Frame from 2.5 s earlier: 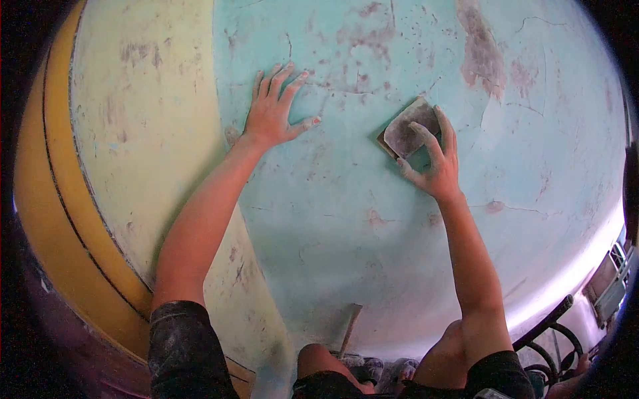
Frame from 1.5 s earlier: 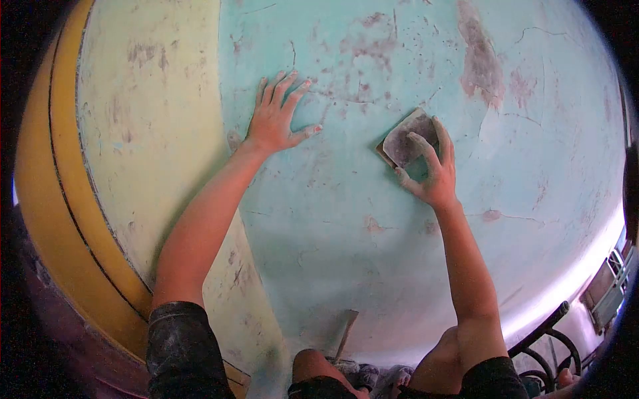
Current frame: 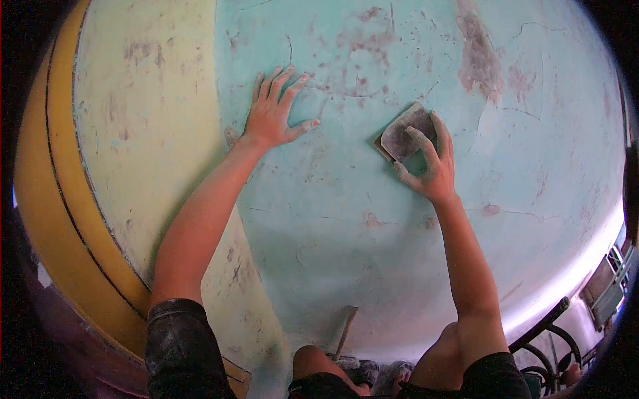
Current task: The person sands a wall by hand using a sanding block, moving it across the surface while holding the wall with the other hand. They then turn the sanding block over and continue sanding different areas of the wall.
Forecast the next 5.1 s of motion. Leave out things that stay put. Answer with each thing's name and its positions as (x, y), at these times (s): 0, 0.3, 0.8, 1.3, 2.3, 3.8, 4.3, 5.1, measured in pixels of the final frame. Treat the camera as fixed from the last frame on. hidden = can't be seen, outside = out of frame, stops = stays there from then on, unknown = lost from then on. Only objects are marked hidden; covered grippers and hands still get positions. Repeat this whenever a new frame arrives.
folded gray sandpaper pad: hidden (408, 133) (408, 133) (415, 132) (434, 136) (433, 131) (441, 139) (453, 143)

